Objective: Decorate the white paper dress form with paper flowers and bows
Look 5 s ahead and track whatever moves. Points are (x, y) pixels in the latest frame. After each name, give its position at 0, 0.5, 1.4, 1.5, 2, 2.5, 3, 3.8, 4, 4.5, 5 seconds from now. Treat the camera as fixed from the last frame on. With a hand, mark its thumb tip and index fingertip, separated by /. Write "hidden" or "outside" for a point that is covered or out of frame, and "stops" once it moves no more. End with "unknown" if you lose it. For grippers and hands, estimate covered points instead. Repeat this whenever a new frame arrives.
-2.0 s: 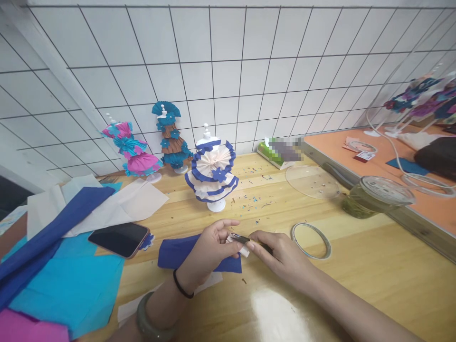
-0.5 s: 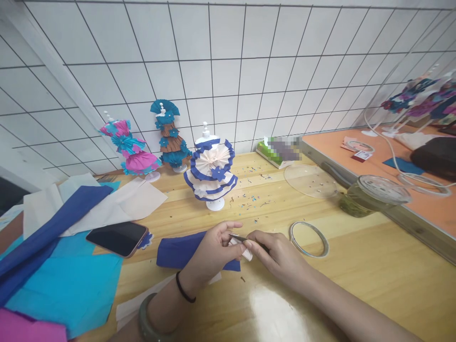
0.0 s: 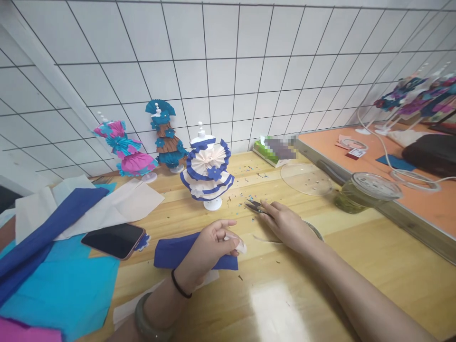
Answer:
small cream paper bow: (239, 244) (235, 237) (237, 231) (237, 233) (238, 236) (241, 236) (239, 239) (238, 236) (234, 232) (239, 233) (250, 246)
thin roll of double-sided tape: (311, 234) (311, 234) (311, 234) (311, 234) (311, 234) (311, 234) (311, 234) (311, 234) (311, 234) (306, 241) (273, 252)
left hand: (245, 239)/(237, 224) (241, 234)/(231, 219) (242, 232)/(231, 215) (241, 232)/(232, 216) (240, 232)/(231, 219) (238, 229)/(230, 217) (239, 241)/(241, 224) (233, 239)/(238, 242) (230, 233)/(233, 237) (240, 236)/(241, 243) (250, 249)/(252, 257)
right hand: (263, 214)/(260, 202) (237, 247)/(238, 236) (243, 241)/(238, 225) (241, 245)/(238, 229) (246, 240)/(241, 232) (243, 241)/(241, 226) (248, 241)/(240, 227) (254, 230)/(246, 218) (277, 212)/(272, 212) (300, 246)/(296, 249) (274, 260)/(263, 249)

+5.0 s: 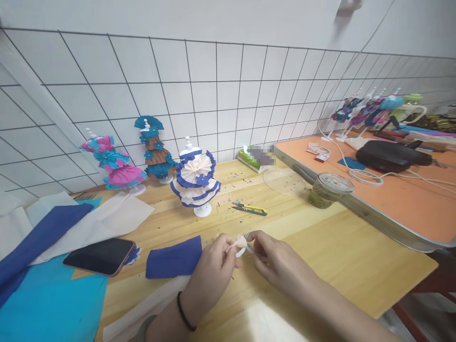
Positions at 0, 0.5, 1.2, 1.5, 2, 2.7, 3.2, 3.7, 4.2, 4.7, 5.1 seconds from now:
small cream paper bow: (237, 243) (219, 226) (227, 231) (228, 232) (230, 235) (232, 234) (236, 240) (235, 239) (235, 242) (234, 241) (230, 232)
thin roll of double-sided tape: (255, 244) (269, 225) (274, 238) stops
left hand: (237, 246)/(239, 253) (222, 228)/(219, 234) (230, 233)/(225, 238) (232, 236)/(227, 238) (232, 236)/(228, 242) (230, 242)/(236, 247) (237, 249)/(246, 253) (234, 245)/(239, 254) (235, 243)/(235, 255) (236, 244)/(237, 257) (228, 239)/(233, 247)
right hand: (259, 254)/(249, 246) (283, 240)/(273, 242) (246, 253)/(243, 253) (247, 247)/(246, 250) (245, 252)/(242, 257) (245, 250)/(243, 253) (246, 249)/(241, 253) (244, 250)/(240, 249) (245, 249)/(244, 224) (247, 264)/(236, 266) (251, 279)/(242, 278)

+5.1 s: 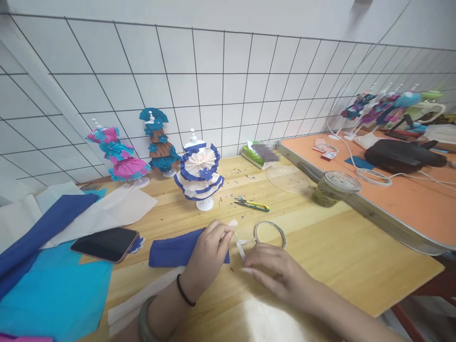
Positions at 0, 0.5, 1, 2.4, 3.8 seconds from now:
left hand: (230, 232)/(235, 240) (230, 232)/(236, 236) (228, 232)/(235, 234) (231, 236)/(230, 226) (235, 240)/(239, 238)
right hand: (252, 272)/(243, 270) (248, 246)/(244, 232) (236, 231)/(234, 246) (236, 237)/(233, 247) (237, 236)/(244, 250)

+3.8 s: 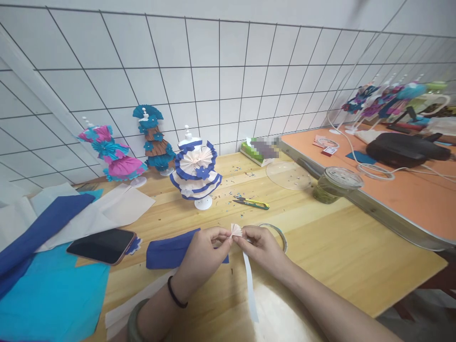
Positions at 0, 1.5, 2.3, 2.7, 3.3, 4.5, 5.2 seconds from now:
left hand: (233, 240)/(238, 238) (233, 234)/(233, 243) (234, 236)/(233, 242) (231, 236)/(238, 249) (229, 238)/(232, 238) stops
right hand: (235, 236)/(242, 250) (235, 237)/(233, 237) (234, 238)/(235, 243) (236, 235)/(236, 243) (236, 236)/(232, 237) stops

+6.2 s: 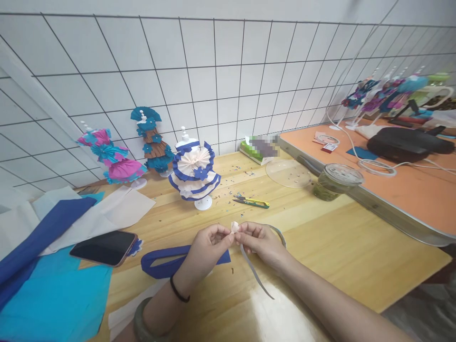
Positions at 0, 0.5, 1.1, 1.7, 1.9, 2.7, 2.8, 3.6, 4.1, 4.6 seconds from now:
small cream paper bow: (234, 229) (231, 232) (232, 236) (235, 244) (236, 246) (236, 237) (238, 234) (234, 232) (232, 234) (226, 228)
left hand: (237, 235)/(235, 239) (234, 233)/(234, 241) (235, 235)/(233, 244) (234, 245)/(237, 256) (234, 247)/(236, 258) (233, 236)/(236, 238) (235, 238)/(238, 240) (231, 238)/(235, 245) (231, 237)/(234, 247) (225, 230)/(226, 239)
right hand: (233, 237)/(235, 237) (235, 235)/(232, 236) (236, 237)/(235, 237) (237, 247)/(230, 244) (238, 249)/(234, 252) (235, 239)/(237, 241) (235, 238)/(238, 239) (234, 238)/(235, 241) (233, 242)/(232, 240) (230, 250)/(224, 237)

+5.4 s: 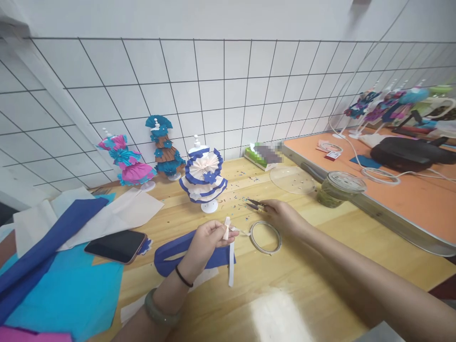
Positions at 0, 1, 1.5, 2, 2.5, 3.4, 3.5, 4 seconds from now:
yellow-handled thread snips: (261, 206) (244, 227) (246, 230) (245, 232) (266, 249) (305, 217) stops
small cream paper bow: (227, 228) (235, 231) (238, 234) (238, 234) (228, 225) (235, 227) (235, 227) (217, 221)
thin roll of double-sided tape: (265, 237) (265, 237) (265, 237) (265, 237) (264, 239) (292, 198) stops
left hand: (231, 226)/(228, 234) (236, 231)/(236, 237) (238, 235)/(239, 242) (238, 234)/(238, 243) (228, 224)/(227, 233) (238, 225)/(237, 235) (238, 225)/(237, 235) (219, 220)/(224, 229)
right hand: (266, 208)/(258, 206) (249, 228)/(267, 228) (248, 232)/(267, 229) (251, 233)/(262, 236) (265, 259)/(265, 252) (273, 227)/(266, 221) (253, 232)/(248, 230) (223, 222)/(214, 221)

